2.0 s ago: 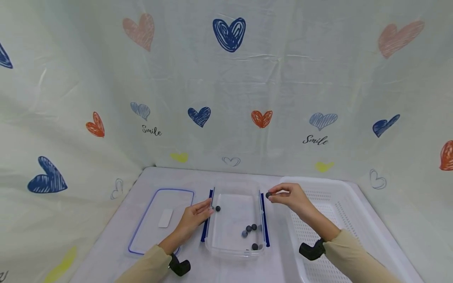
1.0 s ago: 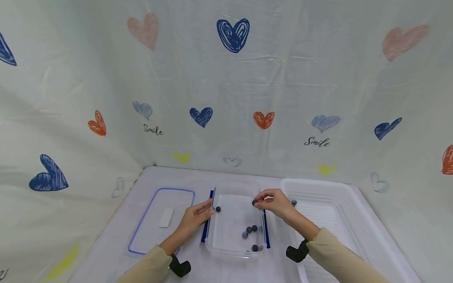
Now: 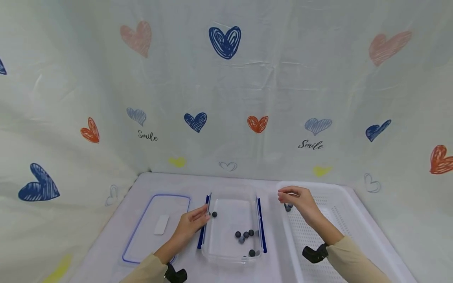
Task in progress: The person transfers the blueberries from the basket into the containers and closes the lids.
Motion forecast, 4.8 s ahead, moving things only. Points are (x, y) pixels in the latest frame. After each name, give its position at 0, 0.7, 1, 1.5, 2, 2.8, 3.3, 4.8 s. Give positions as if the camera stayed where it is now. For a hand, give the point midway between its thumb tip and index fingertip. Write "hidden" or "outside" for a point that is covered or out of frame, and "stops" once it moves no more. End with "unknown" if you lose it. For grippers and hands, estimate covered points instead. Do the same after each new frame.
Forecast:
right hand: (278, 195) (289, 201) (289, 206) (289, 211) (289, 212) (288, 213) (288, 213) (293, 205)

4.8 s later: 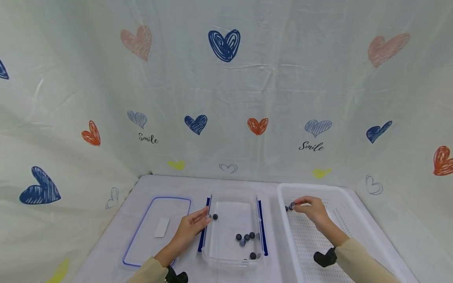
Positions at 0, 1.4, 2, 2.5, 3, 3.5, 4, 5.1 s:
dusty blue blueberry: (292, 204) (273, 200) (258, 204) (252, 206) (211, 255) stops
right hand: (294, 207) (273, 203) (257, 207) (251, 209) (248, 211) (256, 204) (275, 198) (294, 205)

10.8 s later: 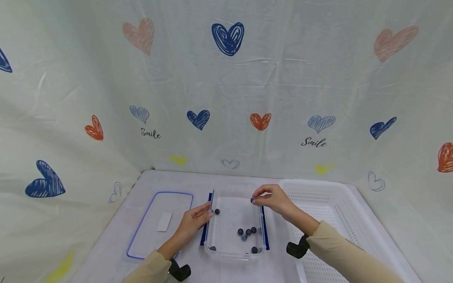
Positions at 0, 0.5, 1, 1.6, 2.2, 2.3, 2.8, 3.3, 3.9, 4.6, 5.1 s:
dark blueberry: (253, 200) (237, 231) stops
right hand: (252, 202) (256, 201) (275, 195) (291, 194) (292, 201) (292, 202) (290, 204) (289, 206) (287, 206) (291, 204) (297, 203)

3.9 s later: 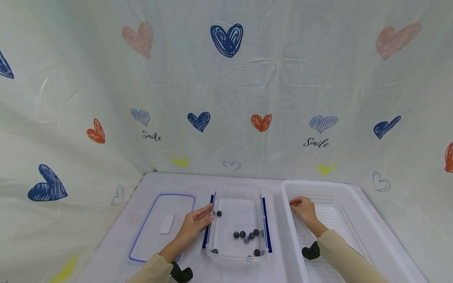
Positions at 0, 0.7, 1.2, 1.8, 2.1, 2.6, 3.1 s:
dark blueberry: (291, 204) (293, 203) (299, 203) (296, 196) (291, 193) (277, 193) (260, 197)
right hand: (290, 207) (294, 206) (299, 205) (296, 198) (291, 196) (276, 194) (259, 199)

